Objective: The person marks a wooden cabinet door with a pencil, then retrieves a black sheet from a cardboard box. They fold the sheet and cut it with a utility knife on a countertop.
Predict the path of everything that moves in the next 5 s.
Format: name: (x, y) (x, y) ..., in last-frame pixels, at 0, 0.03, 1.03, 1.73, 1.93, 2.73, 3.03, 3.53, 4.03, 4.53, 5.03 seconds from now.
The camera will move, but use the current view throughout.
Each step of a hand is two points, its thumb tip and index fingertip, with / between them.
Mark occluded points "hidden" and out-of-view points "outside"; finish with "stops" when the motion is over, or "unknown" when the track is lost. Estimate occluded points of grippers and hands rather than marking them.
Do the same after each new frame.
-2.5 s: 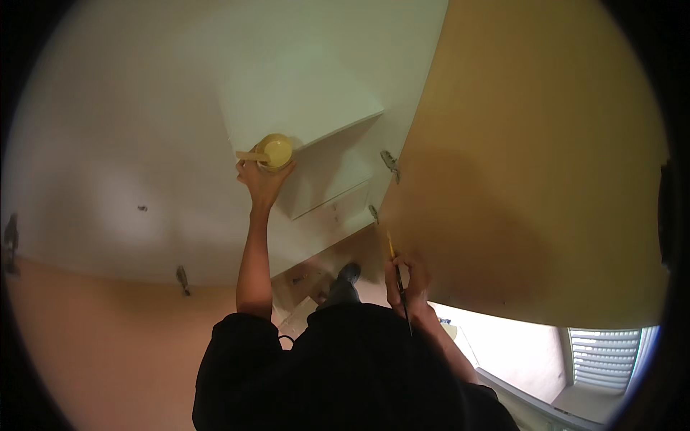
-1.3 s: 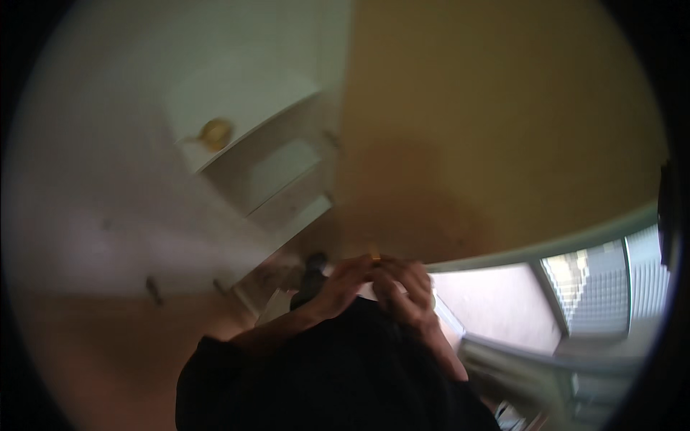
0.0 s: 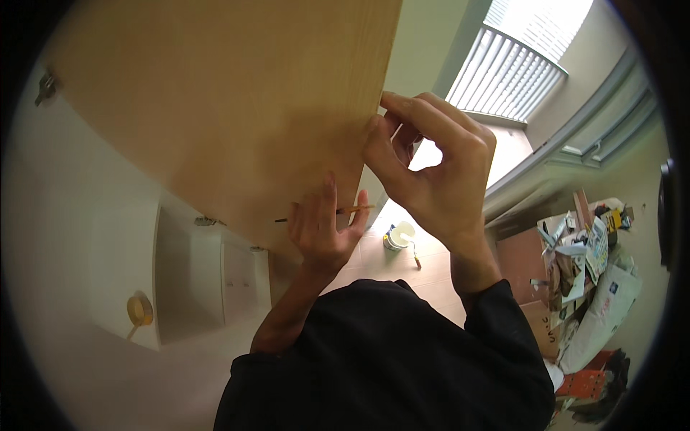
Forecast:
light wooden cabinet door: (243, 113) (245, 115) (262, 105) (264, 101) (266, 103) (260, 89) (262, 89) (262, 91) (258, 87) stops
left hand: (359, 195)/(329, 169) (359, 195)/(331, 168) (362, 208)/(346, 178) (362, 215)/(347, 185) stops
right hand: (375, 125)/(377, 102) (377, 124)/(380, 103) (405, 142)/(406, 134) (414, 149)/(410, 137) (400, 164)/(403, 134) (395, 154)/(401, 142) (401, 154)/(404, 133) (407, 143)/(409, 122) (392, 144)/(401, 128) (385, 144)/(395, 141) (393, 142)/(409, 136)

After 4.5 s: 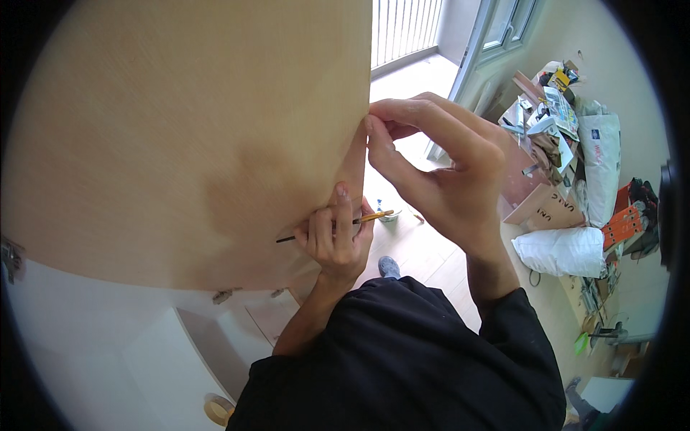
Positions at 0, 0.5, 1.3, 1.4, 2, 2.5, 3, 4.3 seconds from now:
light wooden cabinet door: (202, 148) (201, 144) (198, 137) (196, 135) (195, 136) (196, 132) (195, 131) (181, 123)
right hand: (370, 127)/(378, 120) (376, 122)/(385, 110) (368, 128)/(370, 124) (368, 126)/(369, 121) (366, 122)/(368, 119) (369, 117)/(372, 117) (369, 120)/(373, 121) (377, 126)/(372, 104)

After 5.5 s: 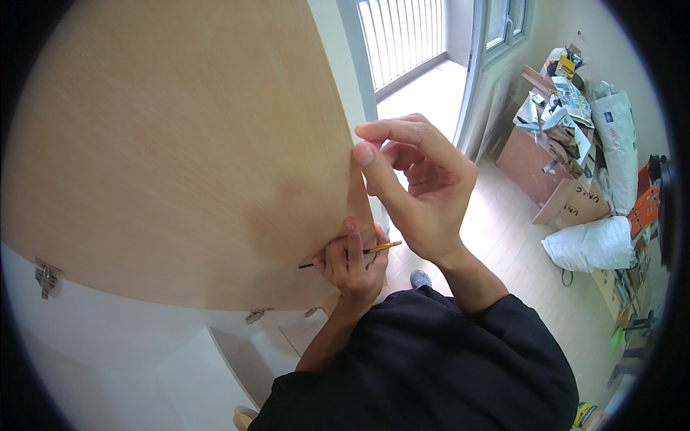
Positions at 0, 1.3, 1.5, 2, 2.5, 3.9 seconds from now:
light wooden cabinet door: (196, 162) (221, 177) (221, 184) (227, 185) (226, 189) (224, 180)
right hand: (362, 151)/(362, 138) (382, 140)/(368, 121) (387, 133)/(365, 123) (381, 128)/(368, 112) (377, 134)/(368, 122) (379, 149)/(377, 122)

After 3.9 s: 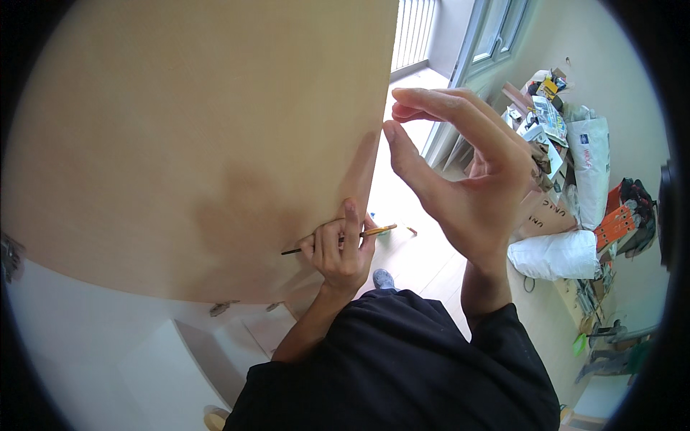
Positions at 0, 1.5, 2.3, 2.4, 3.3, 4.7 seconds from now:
light wooden cabinet door: (208, 153) (194, 117) (189, 119) (189, 120) stops
right hand: (398, 128)/(402, 101) (386, 106)/(355, 57) (379, 92)/(352, 59) (380, 93)/(353, 61) (383, 104)/(355, 63) (392, 97)/(355, 63)

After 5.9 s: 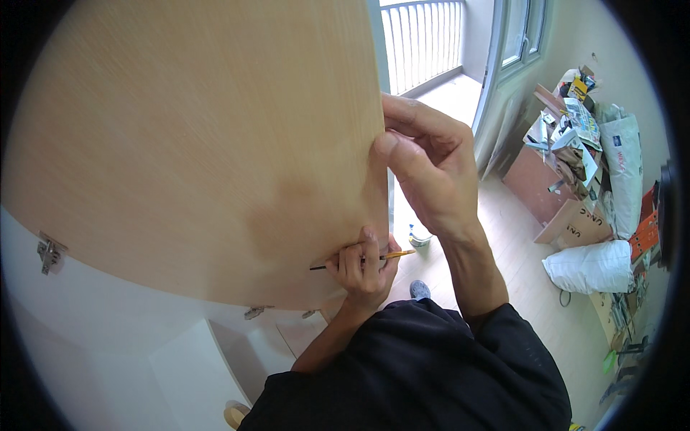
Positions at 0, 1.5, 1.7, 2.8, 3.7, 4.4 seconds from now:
thin black and yellow paintbrush: (363, 260) (363, 259) (362, 259) (364, 258) (292, 299) (271, 291)
light wooden cabinet door: (216, 153) (208, 142) (205, 142) (208, 162) (214, 146) (205, 150)
left hand: (388, 239)/(364, 223) (386, 239)/(362, 222) (386, 238)/(362, 222) (383, 235)/(364, 222) (318, 288)/(295, 265) (299, 285)/(271, 265)
right hand: (381, 144)/(356, 96) (377, 149)/(354, 98) (376, 147)/(353, 97) (385, 126)/(367, 85) (385, 139)/(387, 122) (390, 129)/(396, 129)

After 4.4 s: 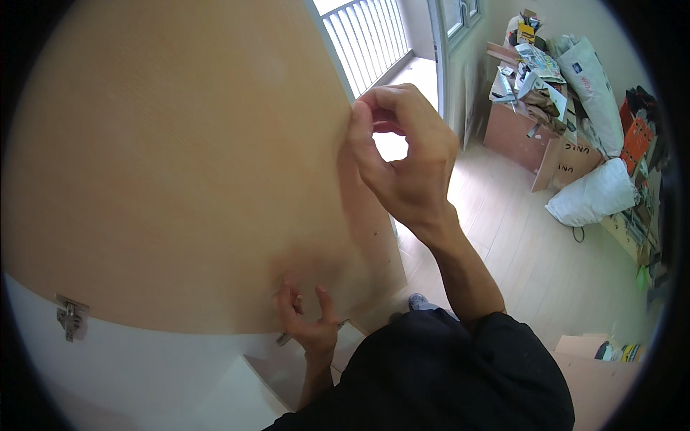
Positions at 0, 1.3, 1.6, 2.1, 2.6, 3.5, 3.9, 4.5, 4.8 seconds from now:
thin black and yellow paintbrush: (296, 302) (287, 293) (285, 294) (285, 293) (282, 296) (310, 296) (368, 252) (359, 229) (359, 227)
left hand: (321, 289)/(290, 276) (313, 274)/(284, 272) (309, 277)/(285, 275) (310, 279)/(285, 277) (308, 281)/(283, 279) (319, 277)/(305, 270) (388, 237)/(394, 200) (379, 217)/(371, 198) (379, 213)/(370, 203)
right hand: (361, 109)/(365, 108) (352, 107)/(353, 97) (349, 110)/(352, 95) (365, 94)/(374, 106) (353, 107)/(350, 96) (344, 75)/(350, 78) (344, 109)/(335, 102) (339, 104)/(337, 103) (333, 103)/(335, 95)

